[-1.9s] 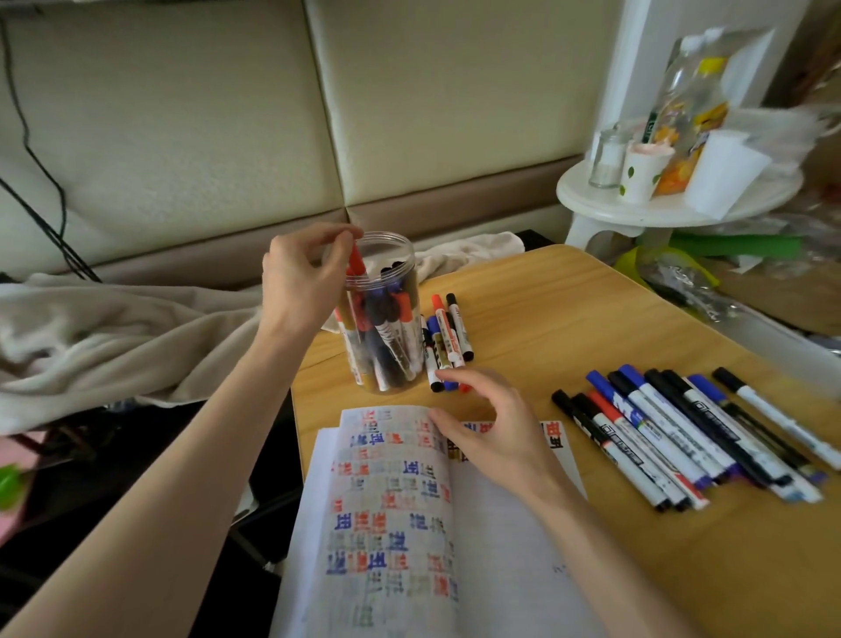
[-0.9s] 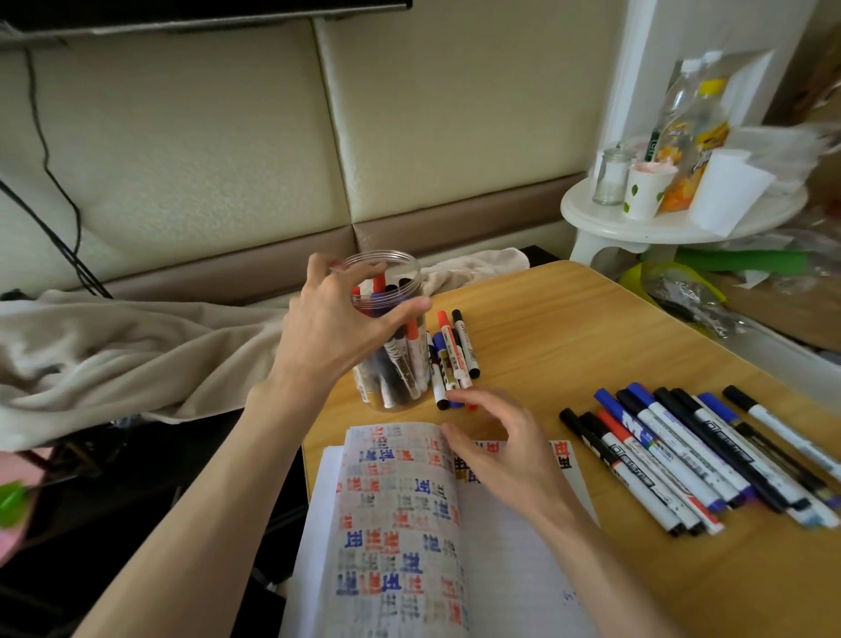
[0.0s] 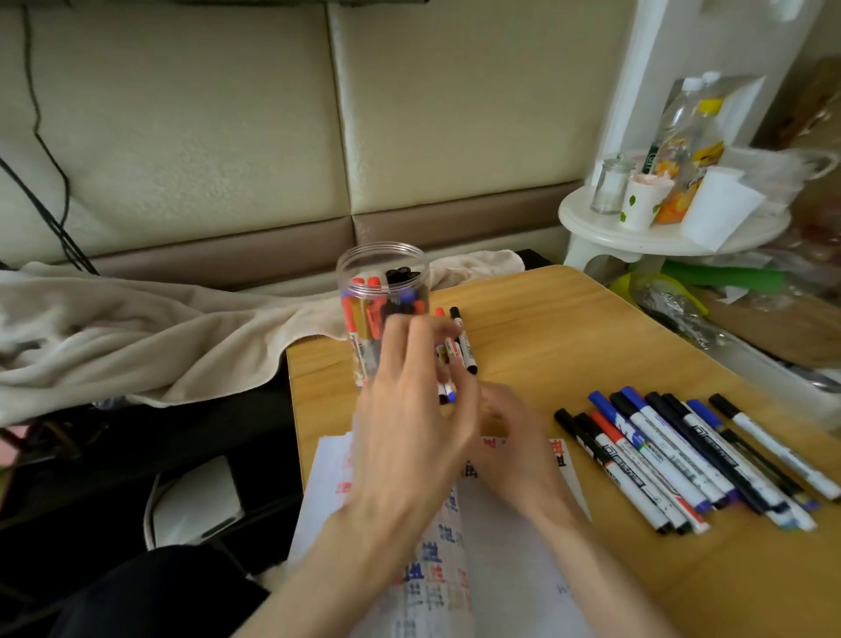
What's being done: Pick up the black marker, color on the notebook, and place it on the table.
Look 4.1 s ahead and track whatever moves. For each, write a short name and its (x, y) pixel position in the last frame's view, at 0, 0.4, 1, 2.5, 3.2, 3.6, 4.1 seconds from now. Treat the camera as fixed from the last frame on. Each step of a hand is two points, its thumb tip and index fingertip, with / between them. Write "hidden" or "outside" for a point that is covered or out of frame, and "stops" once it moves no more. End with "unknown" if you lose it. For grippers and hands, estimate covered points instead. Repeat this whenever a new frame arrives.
red-labeled marker with black cap: (458, 359) (458, 359) (466, 376) (674, 428) (638, 445) stops
left hand: (457, 365)/(462, 334) (436, 439)/(437, 426) (433, 437)/(437, 409) (485, 444)/(477, 466) (502, 472)/(493, 473) stops
right hand: (445, 419)/(449, 390) (465, 404)/(470, 370) (470, 413)/(486, 410) (643, 423)/(627, 423) (595, 447)/(594, 447) (588, 450)/(591, 451) (589, 455)/(592, 453)

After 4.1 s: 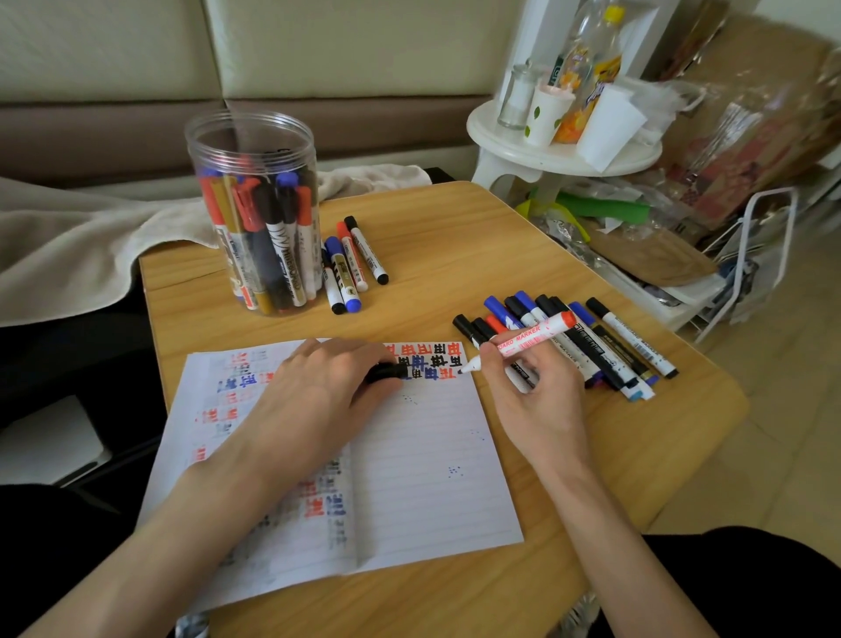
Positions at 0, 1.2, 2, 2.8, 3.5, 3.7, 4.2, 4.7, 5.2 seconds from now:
red-labeled marker with black cap: (523, 341) (521, 340) (521, 341) (533, 335) (463, 347) (446, 345) (434, 360) (456, 351) (558, 324)
left hand: (398, 373)/(392, 374) (398, 373)/(391, 376) (398, 373)/(391, 374) (396, 375)/(400, 365) (395, 370)/(405, 351) (382, 355)/(391, 335) (374, 349)/(385, 345) (400, 331)/(420, 311) (414, 340)/(428, 306)
right hand: (483, 350)/(486, 349) (482, 352)/(485, 349) (482, 351)/(485, 347) (490, 346)/(490, 343) (444, 359)/(447, 342) (476, 339)/(462, 336) (455, 372)/(445, 346) (446, 379)/(451, 364) (533, 334)/(548, 324)

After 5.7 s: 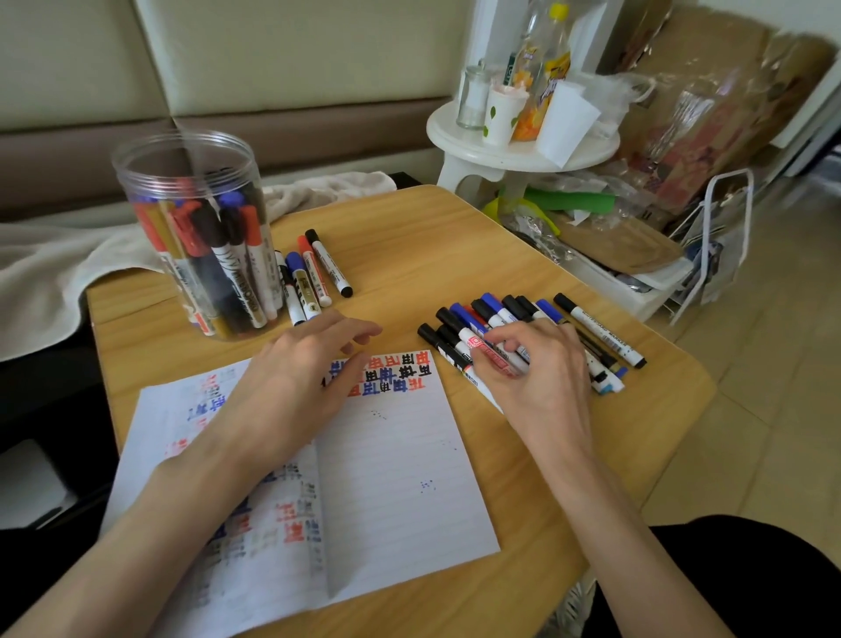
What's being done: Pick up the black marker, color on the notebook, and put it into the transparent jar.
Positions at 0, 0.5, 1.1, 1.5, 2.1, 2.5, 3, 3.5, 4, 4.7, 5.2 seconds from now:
red-labeled marker with black cap: (484, 347) (461, 365) (461, 365) (461, 365) hidden hidden hidden hidden hidden hidden hidden
white marker with black cap and end: (328, 263) (328, 263) (336, 256) (402, 300) (443, 345) (448, 348) (504, 323) (493, 337) (492, 340) (489, 342) (497, 339)
left hand: (367, 352)/(381, 323) (326, 338)/(329, 297) (298, 336)/(306, 297) (358, 338)/(357, 304) (387, 373)/(382, 382) (388, 375)/(386, 408) (381, 400)/(382, 396) (374, 403)/(372, 400) (373, 401)/(373, 396) stops
right hand: (474, 352)/(491, 335) (389, 333)/(408, 311) (353, 268)/(365, 258) (463, 260)/(456, 272) (423, 344)/(415, 356) (426, 356)/(415, 350) (471, 327)/(468, 325) (461, 346)/(463, 345) stops

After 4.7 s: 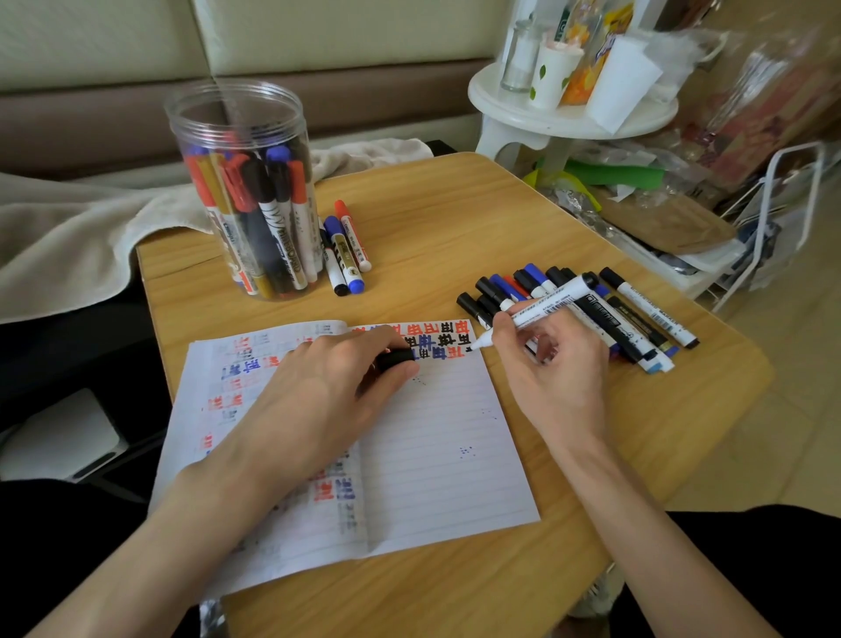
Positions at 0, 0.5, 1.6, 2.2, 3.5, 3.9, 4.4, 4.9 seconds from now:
white marker with black cap and end: (536, 310) (544, 308) (540, 309) (542, 307) (519, 303) (490, 307) (463, 325) (445, 337)
left hand: (414, 360)/(411, 354) (413, 361)/(410, 356) (416, 363)/(411, 356) (413, 361)/(413, 360) (401, 336)/(398, 325) (403, 341)/(400, 328) (389, 334)/(390, 323) (384, 338)/(389, 329)
right hand: (498, 320)/(504, 321) (503, 320)/(510, 319) (499, 319)/(503, 316) (501, 318)/(505, 313) (490, 307)/(486, 301) (473, 311)/(471, 304) (476, 330)/(456, 314) (456, 354)/(448, 320)

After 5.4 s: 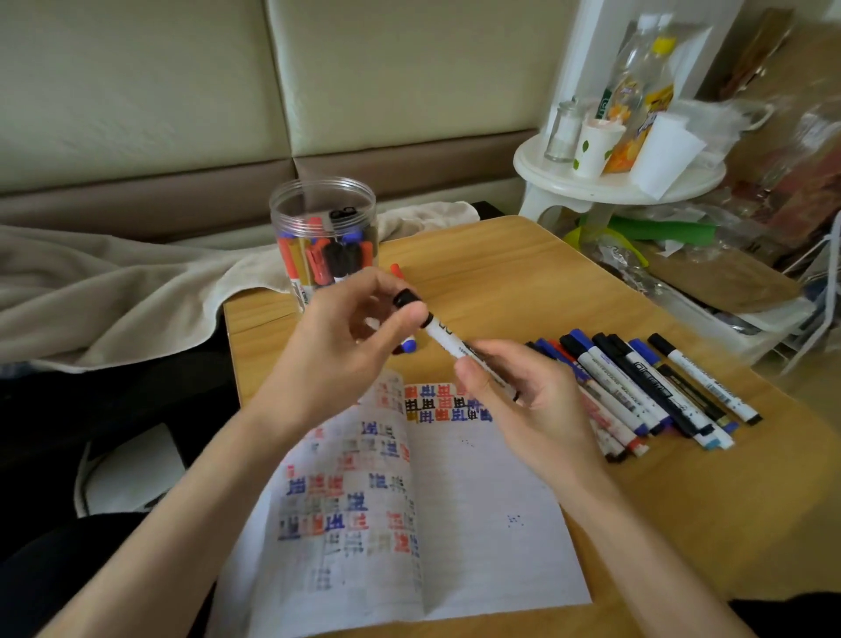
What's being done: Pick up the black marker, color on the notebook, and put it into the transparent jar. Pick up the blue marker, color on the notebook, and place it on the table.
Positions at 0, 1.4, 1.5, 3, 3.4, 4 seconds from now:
white marker with black cap and end: (455, 345) (328, 218) hidden (328, 215) stops
blue marker with gold label: (406, 341) (406, 341) (406, 341) (406, 341) (406, 341) (414, 316)
open lined notebook: (414, 500) (414, 500) (414, 500) (407, 469) (412, 476) (409, 498)
left hand: (424, 313)/(422, 307) (317, 180)/(321, 186) (316, 190)/(316, 184) (454, 294)/(469, 290) (484, 377)/(480, 319) (464, 427)/(391, 426)
right hand: (464, 367)/(454, 343) (383, 297)/(395, 261) (389, 300)/(400, 266) unknown

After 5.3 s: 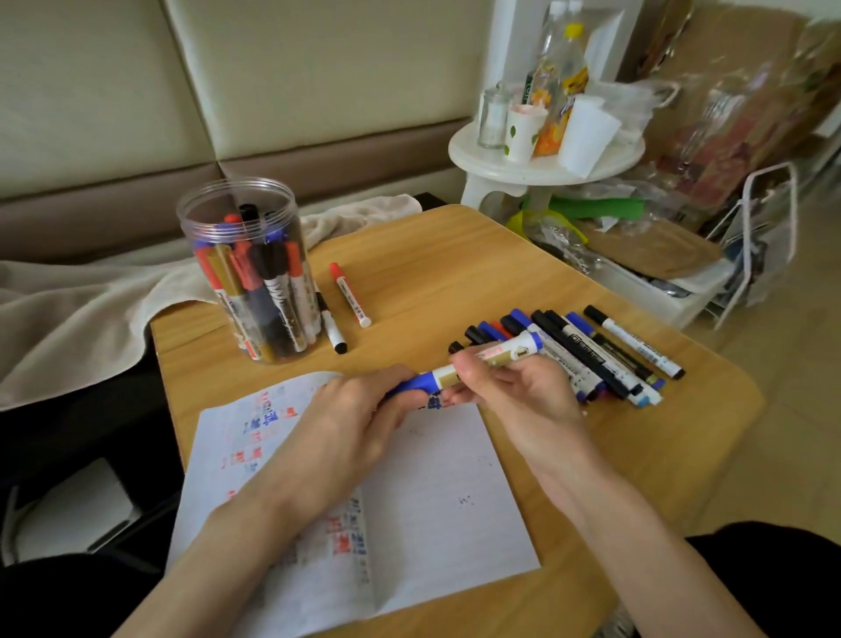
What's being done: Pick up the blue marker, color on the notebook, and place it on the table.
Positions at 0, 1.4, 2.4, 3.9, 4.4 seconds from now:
blue marker with gold label: (468, 364) (329, 383) (335, 373) (303, 396) (305, 404)
left hand: (423, 385)/(414, 410) (385, 382)/(383, 423) (394, 401)/(385, 398) (336, 438)/(334, 409) (338, 438)/(333, 410)
right hand: (461, 358)/(451, 367) (412, 369)/(401, 387) (412, 355)/(406, 393) (375, 391)/(378, 393) (371, 398)/(375, 409)

